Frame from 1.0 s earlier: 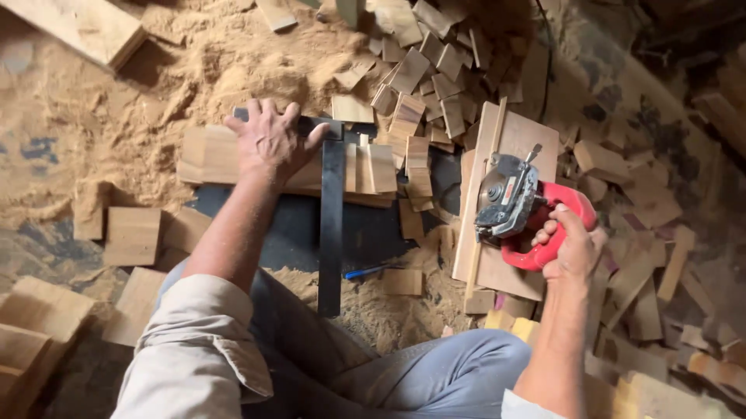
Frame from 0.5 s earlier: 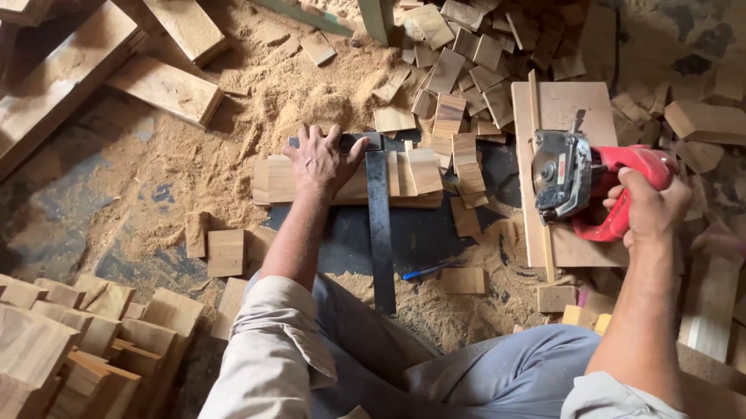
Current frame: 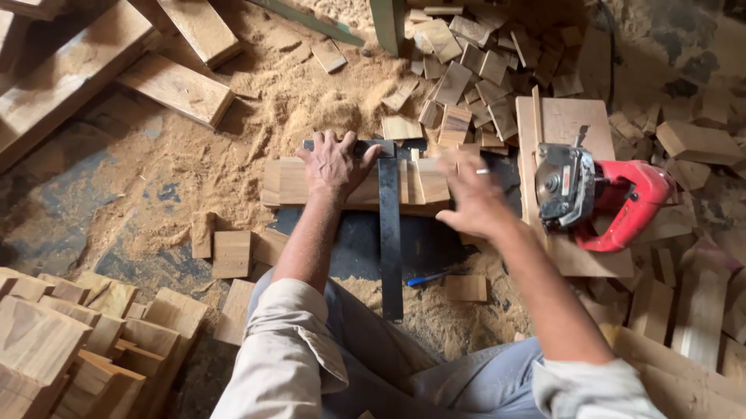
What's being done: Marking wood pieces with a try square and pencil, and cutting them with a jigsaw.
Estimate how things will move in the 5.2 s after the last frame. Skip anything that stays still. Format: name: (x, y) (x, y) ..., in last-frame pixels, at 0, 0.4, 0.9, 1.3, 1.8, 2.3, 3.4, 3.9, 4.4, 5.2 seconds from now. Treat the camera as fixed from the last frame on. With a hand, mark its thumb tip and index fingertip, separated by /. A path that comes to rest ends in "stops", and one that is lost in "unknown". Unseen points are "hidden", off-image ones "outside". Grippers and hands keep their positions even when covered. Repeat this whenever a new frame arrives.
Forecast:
red power saw with wooden base plate: (583, 192) (583, 192) (583, 192) (583, 192) (583, 192) (583, 192) (475, 240) (453, 238) (451, 228) (447, 217)
black metal try square: (389, 200) (389, 200) (401, 213) (500, 173) (429, 189) (398, 211) (390, 210) (389, 205) (388, 203) (385, 199)
wooden plank with tenon ends: (352, 184) (352, 184) (352, 184) (355, 196) (362, 180) (362, 192) (341, 190) (336, 186) stops
small thin wood offcut: (432, 180) (494, 78) (501, 72) stops
left hand: (380, 148)/(351, 140) (381, 148)/(353, 141) (378, 170)/(353, 140) (340, 207)/(363, 179) (348, 185)/(343, 147) (384, 169)/(359, 145) (385, 168)/(355, 148) (387, 163)/(355, 142) stops
right hand: (440, 217)/(433, 154) (452, 144)/(483, 108) (389, 269)/(401, 272) (444, 242)/(453, 247) (407, 256)/(420, 261) (426, 249)/(440, 244) (502, 244)/(500, 244) (478, 249)/(475, 251) (479, 239)/(477, 240) (478, 227)/(477, 229)

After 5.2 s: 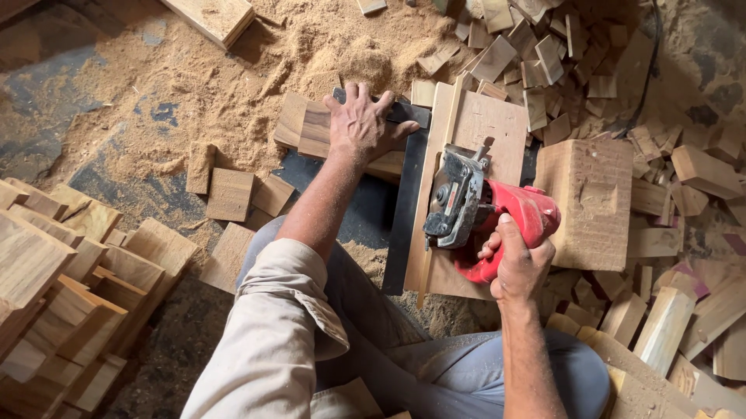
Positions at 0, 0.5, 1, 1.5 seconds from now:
red power saw with wooden base plate: (477, 200) (476, 193) (475, 177) (478, 163)
right hand: (505, 217)/(502, 218) (506, 209)/(503, 211) (509, 191)/(505, 193) (514, 171)/(511, 172)

